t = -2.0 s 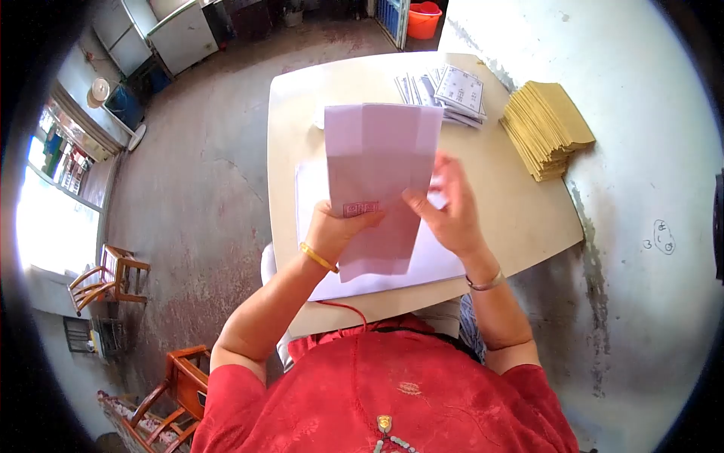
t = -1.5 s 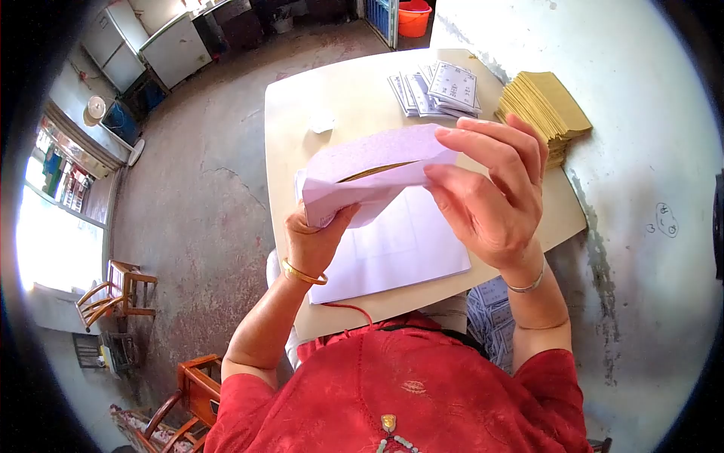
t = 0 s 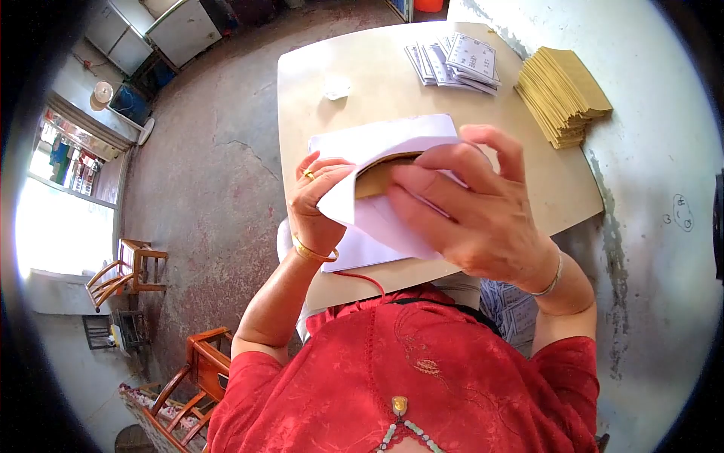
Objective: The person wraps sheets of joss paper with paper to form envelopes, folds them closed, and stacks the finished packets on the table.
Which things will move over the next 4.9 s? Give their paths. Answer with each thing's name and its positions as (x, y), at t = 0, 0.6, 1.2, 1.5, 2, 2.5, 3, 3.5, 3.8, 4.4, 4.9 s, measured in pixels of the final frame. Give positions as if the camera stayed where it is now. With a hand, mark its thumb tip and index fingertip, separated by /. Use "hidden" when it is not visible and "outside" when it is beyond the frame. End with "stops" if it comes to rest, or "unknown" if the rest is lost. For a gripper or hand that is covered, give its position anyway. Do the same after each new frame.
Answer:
white paper packet with red stamp: (387, 195) (388, 180) (388, 180) (382, 186) (368, 178) (375, 156) (385, 160) (386, 166) (380, 157) (380, 172) (391, 204)
left hand: (356, 186)/(357, 174) (356, 184)/(361, 175) (363, 193)/(369, 185) (364, 197)/(369, 189) (373, 191)/(372, 188) (375, 187)/(374, 176) (373, 190)/(376, 185) (383, 197)/(376, 185) (377, 191)/(373, 188) (372, 189)/(370, 176) (384, 216)/(385, 202)
right hand: (420, 217)/(413, 197) (426, 197)/(392, 167) (423, 192)/(405, 180) (416, 189)/(419, 179) (409, 168)/(392, 141) (398, 190)/(409, 176) (402, 197)/(400, 188) (381, 209)/(383, 195) (376, 204)/(380, 188) (416, 154)/(412, 117) (426, 179)/(402, 168)

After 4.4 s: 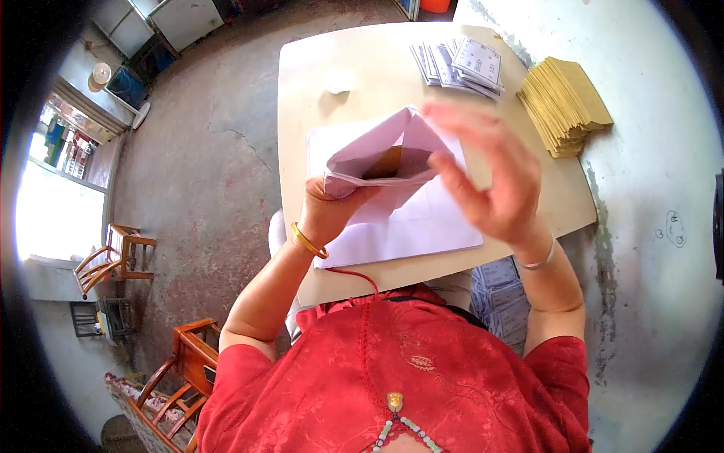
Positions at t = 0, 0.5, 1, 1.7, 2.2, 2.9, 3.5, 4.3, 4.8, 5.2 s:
white paper packet with red stamp: (385, 170) (396, 204) (410, 219) (412, 230) (402, 229) (396, 212) (377, 205) (391, 210) (383, 133) (391, 170)
left hand: (375, 187)/(375, 173) (385, 215)/(387, 200) (392, 231)/(394, 220) (395, 243)/(399, 227) (386, 240)/(393, 226) (386, 225)/(390, 205) (353, 170)/(359, 160) (381, 146)/(385, 143) (405, 194)/(405, 179) (386, 200)/(389, 193)
right hand: (432, 156)/(434, 119) (435, 180)/(413, 168) (439, 196)/(427, 187) (427, 207)/(422, 198) (448, 229)/(429, 222) (435, 201)/(441, 199) (434, 193)/(442, 188) (431, 177)/(437, 177) (464, 156)/(457, 155) (430, 187)/(425, 158)

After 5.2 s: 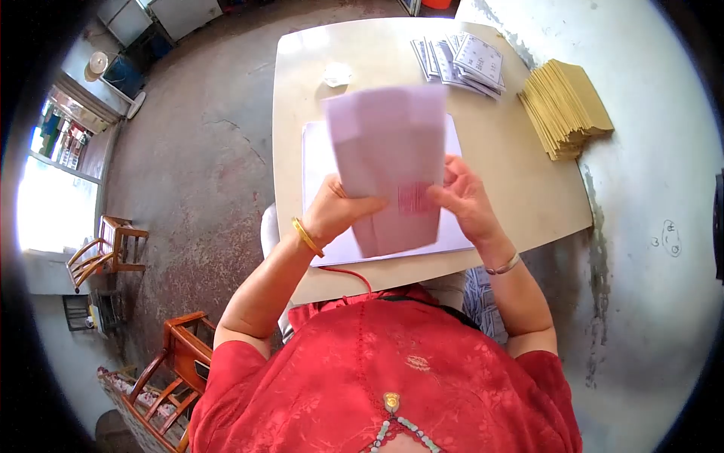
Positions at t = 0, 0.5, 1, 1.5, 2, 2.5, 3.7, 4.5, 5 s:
white paper packet with red stamp: (388, 170) (394, 165) (393, 176) (383, 199) (369, 197) (362, 193) (373, 167) (383, 162) (380, 171)
left hand: (382, 200)/(385, 193) (374, 203)/(376, 195) (342, 188)/(352, 174) (346, 190)/(354, 173) (348, 194)/(353, 172) (345, 193)/(353, 177) (362, 196)/(365, 189) (362, 196)/(364, 194) (359, 202)/(362, 188)
right hand: (428, 189)/(424, 159) (430, 177)/(439, 140) (442, 204)/(454, 180) (435, 229)/(432, 215) (410, 238)/(417, 223) (412, 211)/(413, 203) (384, 220)/(386, 198) (370, 213)/(368, 204) (368, 216)/(362, 211)

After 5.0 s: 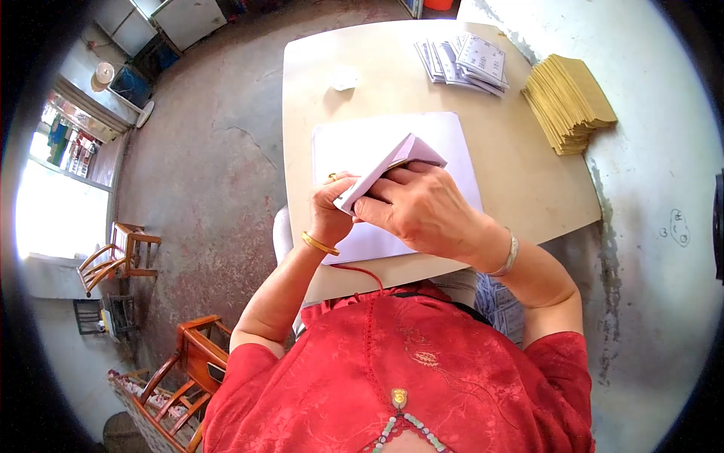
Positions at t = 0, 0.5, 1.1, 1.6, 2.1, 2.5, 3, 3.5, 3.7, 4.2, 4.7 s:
white paper packet with red stamp: (387, 168) (387, 172) (397, 191) (403, 215) (403, 225) (404, 219) (410, 223) (407, 225) (404, 224) (398, 222) (402, 208)
left hand: (369, 200)/(371, 185) (364, 194)/(370, 184) (382, 208)/(384, 194) (386, 227)/(387, 194) (379, 230)/(388, 210) (376, 231)/(386, 210) (383, 234)/(393, 220) (385, 234)/(393, 221) (386, 234)/(394, 221) (378, 230)/(386, 219) (383, 219)/(386, 200)
right hand: (376, 209)/(370, 205) (387, 208)/(384, 199) (418, 189)/(407, 168) (432, 208)/(403, 191) (441, 204)/(412, 200) (432, 208)/(419, 190) (450, 209)/(436, 200) (404, 190)/(408, 181) (404, 198)/(401, 179) (444, 231)/(443, 238) (434, 191)/(432, 181)

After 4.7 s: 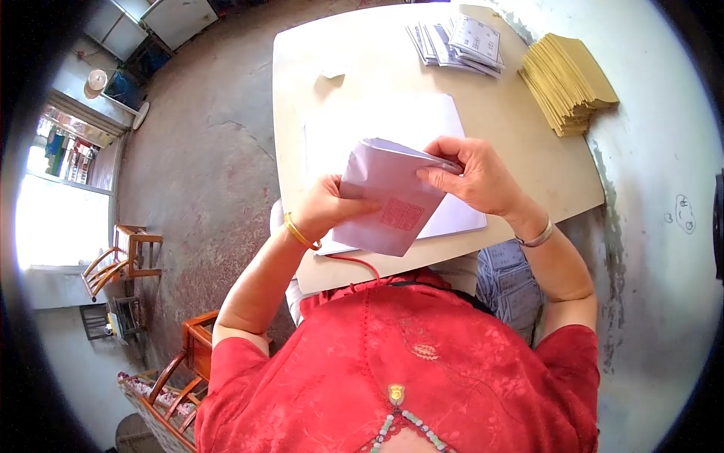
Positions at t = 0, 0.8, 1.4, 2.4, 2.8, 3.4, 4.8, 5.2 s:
white paper packet with red stamp: (391, 195) (396, 202) (395, 149) (392, 170) (389, 173) (392, 179) (501, 38) (501, 38)
left hand: (373, 206)/(377, 187) (363, 202)/(346, 197) (356, 172)/(378, 147) (402, 250)/(420, 215) (400, 249)/(419, 216) (375, 212)/(379, 188) (376, 211)/(376, 198) (373, 210)/(375, 197)
right hand: (424, 176)/(421, 165) (424, 184)/(415, 176) (432, 171)/(419, 159) (362, 180)/(348, 144) (367, 161)/(359, 129) (407, 185)/(408, 159) (594, 97)/(597, 91) (593, 90)/(593, 85)

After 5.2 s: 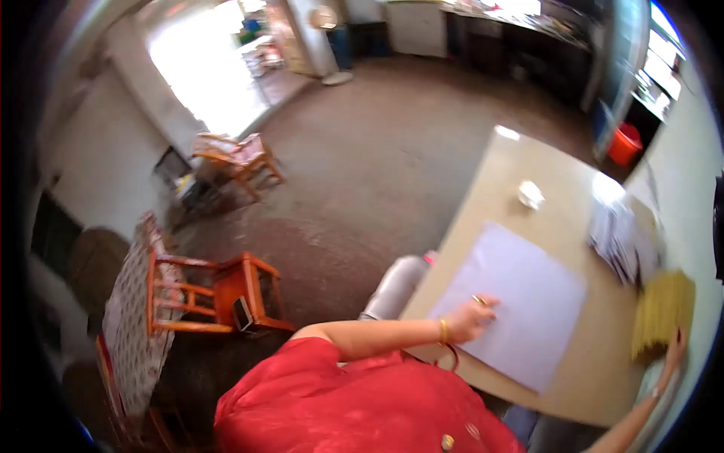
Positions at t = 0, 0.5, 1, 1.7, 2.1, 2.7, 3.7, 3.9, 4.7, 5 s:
thin bundle of yellow joss paper: (679, 308) (689, 308) (598, 292) (523, 305) stops
left hand: (483, 326)/(492, 319) (482, 327)/(491, 321) (482, 325)/(489, 319) (486, 325)/(500, 293) (481, 335)/(507, 302) (481, 332)/(498, 315) (482, 335)/(496, 323) (483, 335)/(496, 323) (485, 335)/(498, 322) (514, 326)/(532, 308)
right hand: (677, 331)/(680, 326) (686, 333)/(688, 333) (616, 304)/(621, 297) (494, 339)/(510, 311) (505, 345)/(539, 316) (506, 344)/(533, 320) (506, 346)/(532, 324) stops

